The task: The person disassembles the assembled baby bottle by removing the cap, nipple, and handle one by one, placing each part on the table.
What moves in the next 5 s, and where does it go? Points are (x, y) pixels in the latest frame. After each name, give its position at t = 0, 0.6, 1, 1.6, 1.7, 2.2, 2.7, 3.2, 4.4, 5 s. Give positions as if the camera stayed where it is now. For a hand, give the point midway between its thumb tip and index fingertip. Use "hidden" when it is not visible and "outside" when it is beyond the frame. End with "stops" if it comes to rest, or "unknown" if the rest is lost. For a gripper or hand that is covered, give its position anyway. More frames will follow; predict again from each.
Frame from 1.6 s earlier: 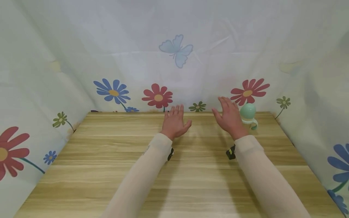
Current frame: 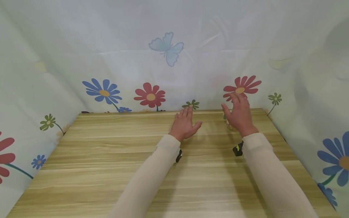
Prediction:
baby bottle with mint handles: (230, 122) (230, 122) (230, 122) (232, 121) (232, 120) (233, 120) (234, 120) (232, 121) (226, 125) (221, 129)
mint green dome cap: (239, 108) (239, 108) (239, 108) (240, 106) (240, 106) (240, 106) (240, 107) (238, 109) (229, 112) (223, 115)
right hand: (220, 100) (226, 100) (228, 101) (231, 102) (231, 102) (232, 102) (232, 103) (231, 104) (220, 108) (215, 110)

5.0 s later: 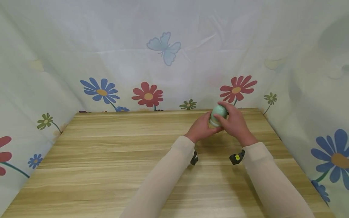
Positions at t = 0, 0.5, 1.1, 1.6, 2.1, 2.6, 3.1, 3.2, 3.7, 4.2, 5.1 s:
baby bottle with mint handles: (215, 124) (210, 125) (204, 126) (198, 128) (188, 129) (181, 130) (178, 133) (178, 133) (176, 135) (177, 135) (178, 138)
mint green dome cap: (219, 113) (215, 114) (208, 115) (202, 116) (192, 117) (184, 119) (181, 121) (181, 121) (179, 123) stops
left hand: (216, 120) (213, 121) (206, 122) (202, 123) (192, 123) (185, 125) (182, 127) (182, 127) (180, 129) (180, 129) (181, 132)
right hand: (212, 109) (207, 110) (200, 110) (195, 112) (183, 114) (176, 115) (173, 117) (172, 117) (171, 120) stops

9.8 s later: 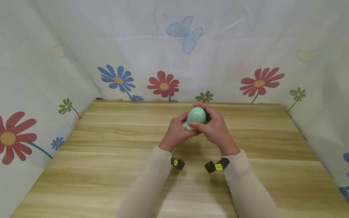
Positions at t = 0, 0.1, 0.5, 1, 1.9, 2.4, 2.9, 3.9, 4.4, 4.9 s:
mint green dome cap: (197, 116) (197, 117) (197, 117) (198, 119) (194, 113) (195, 114) (196, 114) (197, 113) (200, 111) (203, 110)
right hand: (187, 114) (187, 114) (188, 115) (188, 117) (187, 111) (187, 111) (188, 112) (190, 109) (195, 106) (200, 104)

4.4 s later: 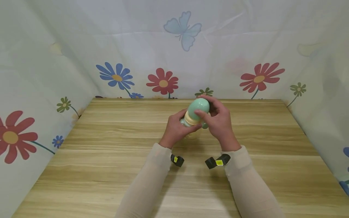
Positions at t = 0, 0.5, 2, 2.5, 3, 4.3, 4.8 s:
mint green dome cap: (198, 108) (202, 108) (211, 104) (213, 106) (215, 108) (221, 115) (223, 115)
right hand: (194, 104) (198, 102) (209, 98) (211, 99) (211, 101) (215, 107) (217, 107)

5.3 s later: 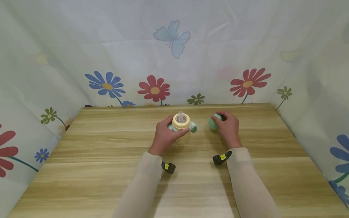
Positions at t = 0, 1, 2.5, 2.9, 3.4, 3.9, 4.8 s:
mint green dome cap: (215, 122) (215, 125) (211, 130) (211, 130) hidden hidden hidden
right hand: (209, 114) (209, 116) (205, 113) (195, 111) (191, 112) (190, 112) (183, 116)

